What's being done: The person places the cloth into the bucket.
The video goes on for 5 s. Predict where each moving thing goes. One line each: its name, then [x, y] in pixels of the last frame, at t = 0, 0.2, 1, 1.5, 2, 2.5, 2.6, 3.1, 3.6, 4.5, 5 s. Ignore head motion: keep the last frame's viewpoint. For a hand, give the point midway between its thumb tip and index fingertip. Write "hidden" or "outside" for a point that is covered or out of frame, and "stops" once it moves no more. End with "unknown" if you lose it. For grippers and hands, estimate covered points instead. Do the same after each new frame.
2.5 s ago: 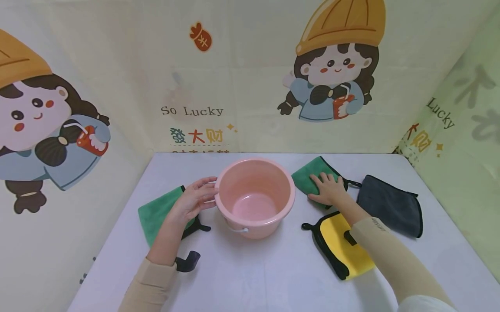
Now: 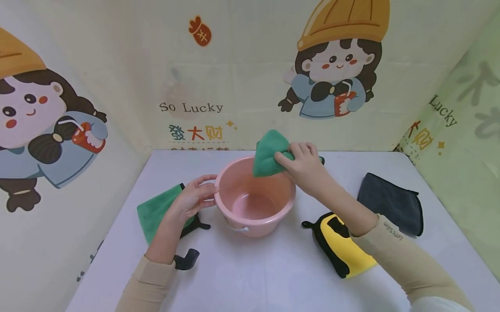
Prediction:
green cloth with black trim: [278, 156] [265, 163] [251, 180] [249, 182] [248, 187] [249, 190] [250, 191] [251, 192] [258, 199] stops
right hand: [279, 164] [270, 170] [245, 197] [242, 200] [241, 202] [242, 205] [243, 206] [244, 207] [251, 188] [370, 174] [380, 196]

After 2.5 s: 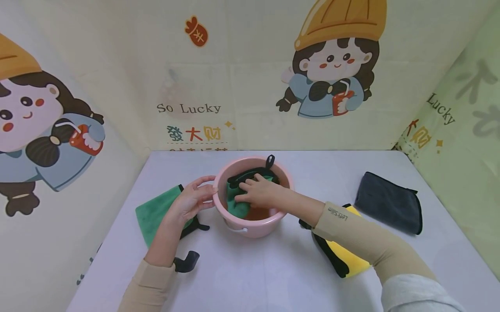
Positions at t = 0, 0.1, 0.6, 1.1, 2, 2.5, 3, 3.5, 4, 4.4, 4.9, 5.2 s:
green cloth with black trim: [248, 191] [248, 191] [249, 193] [255, 198] stops
dark gray cloth: [388, 202] [388, 202] [388, 202] [388, 202] [388, 202] [388, 202] [389, 201] [390, 200] [391, 198] [390, 197] [387, 186] [382, 176]
right hand: [240, 206] [241, 207] [243, 208] [249, 189] [368, 173] [379, 195] [378, 202] [380, 203] [382, 202] [381, 199] [382, 187] [377, 178]

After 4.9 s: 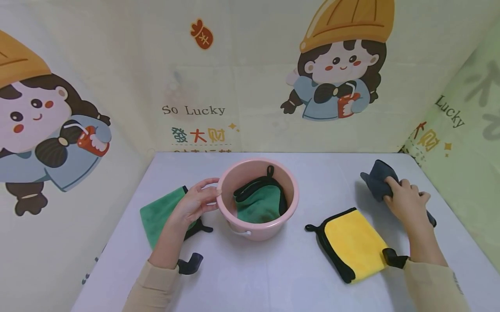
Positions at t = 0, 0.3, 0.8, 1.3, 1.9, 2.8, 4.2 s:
dark gray cloth: [394, 190] [388, 180] [369, 162] [334, 156] [290, 163] [261, 182] [259, 195]
right hand: [389, 190] [383, 181] [364, 167] [331, 163] [289, 171] [253, 196] [252, 214]

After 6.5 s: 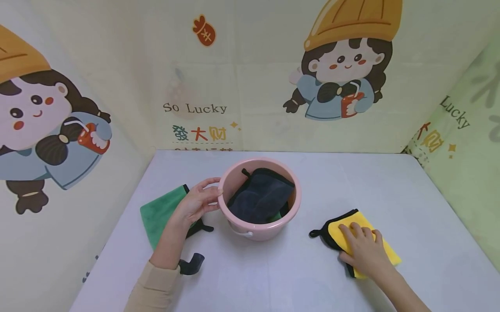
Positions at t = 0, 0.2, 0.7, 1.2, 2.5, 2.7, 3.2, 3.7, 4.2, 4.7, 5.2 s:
yellow cloth with black trim: [360, 244] [362, 240] [367, 227] [353, 190] [262, 185] [262, 185] [261, 189] [261, 191] stops
right hand: [342, 243] [345, 242] [353, 229] [340, 194] [242, 199] [242, 199] [244, 206] [246, 208] [279, 155] [302, 165] [298, 182]

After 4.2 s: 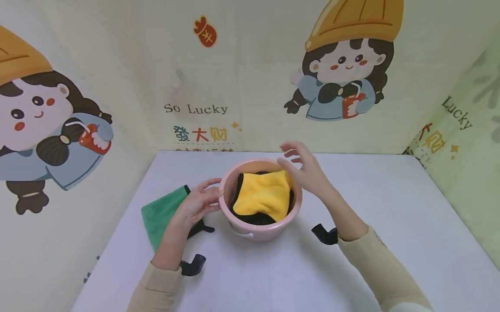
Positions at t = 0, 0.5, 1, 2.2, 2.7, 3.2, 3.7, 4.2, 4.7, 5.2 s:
green cloth with black trim: [168, 218] [168, 218] [168, 218] [168, 218] [171, 217] [170, 215] [170, 213] [169, 206] [178, 182] [196, 166]
left hand: [222, 185] [221, 186] [221, 185] [191, 217] [186, 221] [184, 218] [184, 217] [178, 207] [184, 181] [200, 167]
right hand: [280, 155] [303, 166] [299, 183] stops

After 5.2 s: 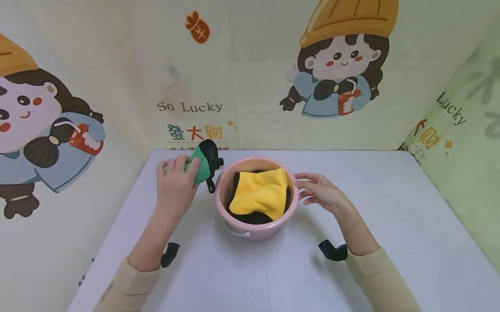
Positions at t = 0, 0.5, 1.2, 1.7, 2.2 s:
green cloth with black trim: [190, 166] [225, 174] [252, 184] [254, 188] [255, 192]
left hand: [195, 167] [231, 172] [267, 190] [274, 205] [276, 212]

